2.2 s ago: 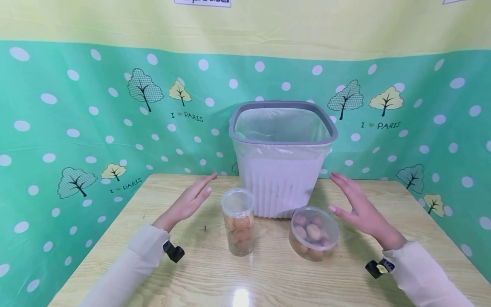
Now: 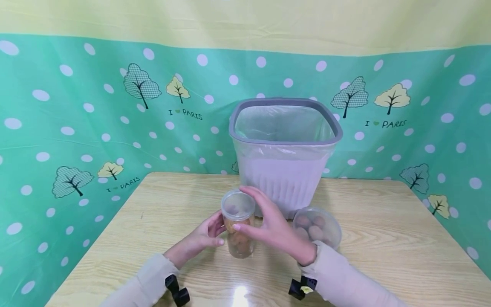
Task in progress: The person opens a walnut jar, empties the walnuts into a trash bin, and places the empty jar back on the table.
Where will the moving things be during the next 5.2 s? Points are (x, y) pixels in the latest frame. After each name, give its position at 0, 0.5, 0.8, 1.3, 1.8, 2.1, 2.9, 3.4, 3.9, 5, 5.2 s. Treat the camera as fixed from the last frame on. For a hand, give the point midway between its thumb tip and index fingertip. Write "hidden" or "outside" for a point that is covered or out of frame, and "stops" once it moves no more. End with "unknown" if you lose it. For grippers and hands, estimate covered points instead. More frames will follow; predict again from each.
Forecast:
clear plastic walnut jar: (239, 232) (239, 232) (240, 231) (240, 230) (244, 226) (249, 223) (259, 219) (263, 218) (268, 216) (272, 217) (271, 221)
clear round jar lid: (238, 205) (238, 204) (239, 204) (245, 201) (257, 198) (270, 195) (293, 197) (301, 204) (305, 198) (308, 201) (309, 204)
left hand: (225, 224) (232, 230) (236, 232) (237, 230) (243, 231) (245, 229) (253, 224) (257, 227) (264, 224) (267, 224) (265, 230)
right hand: (234, 208) (228, 202) (230, 202) (236, 198) (250, 195) (264, 192) (291, 197) (297, 203) (303, 200) (306, 201) (305, 204)

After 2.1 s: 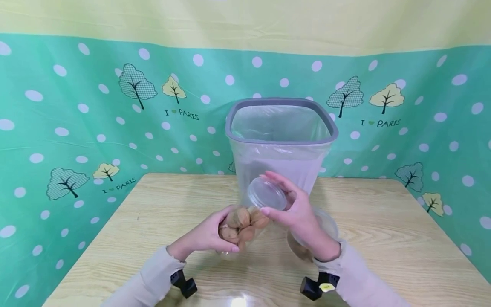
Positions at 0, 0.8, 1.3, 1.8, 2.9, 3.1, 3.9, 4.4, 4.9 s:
clear plastic walnut jar: (246, 223) (256, 219) (259, 217) (265, 216) (269, 216) (268, 220) (263, 216) stops
clear round jar lid: (267, 194) (290, 196) (298, 203) (302, 197) (305, 200) (306, 203) (299, 202) stops
left hand: (242, 229) (250, 224) (254, 227) (261, 223) (264, 224) (262, 230) (258, 223) stops
right hand: (260, 192) (287, 196) (293, 202) (300, 199) (302, 200) (302, 203) (297, 196) (295, 200) (297, 203)

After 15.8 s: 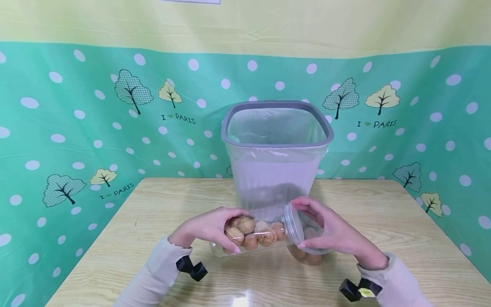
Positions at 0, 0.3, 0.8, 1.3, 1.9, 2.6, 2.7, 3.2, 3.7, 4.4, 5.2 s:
clear plastic walnut jar: (250, 231) (250, 232) (251, 231) (250, 230) (248, 227) (242, 223) (241, 222) (238, 218) (238, 218) (236, 214) (236, 209)
clear round jar lid: (293, 224) (293, 225) (292, 224) (293, 222) (296, 220) (298, 228) (297, 231) (292, 239) (280, 259) (271, 277) (266, 275)
left hand: (243, 236) (244, 236) (244, 237) (245, 236) (242, 232) (234, 229) (233, 228) (229, 223) (229, 222) (227, 218) (227, 213)
right hand: (294, 224) (294, 225) (291, 223) (292, 220) (295, 219) (296, 227) (295, 230) (289, 240) (275, 262) (266, 279) (263, 276)

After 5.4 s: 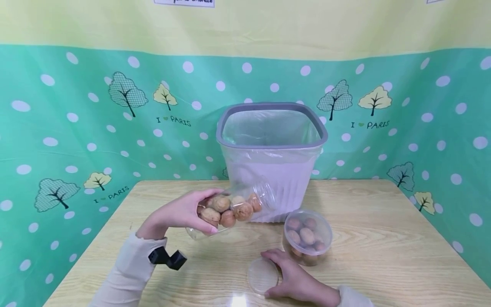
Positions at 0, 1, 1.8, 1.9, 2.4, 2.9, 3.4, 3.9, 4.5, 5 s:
clear plastic walnut jar: (230, 208) (225, 184) (220, 147) (218, 142) (216, 123) (217, 114) (217, 110) (219, 108) stops
left hand: (220, 213) (216, 191) (209, 156) (207, 152) (204, 132) (205, 123) (205, 115) (207, 113) stops
right hand: (260, 278) (319, 174) (322, 122) (320, 121) stops

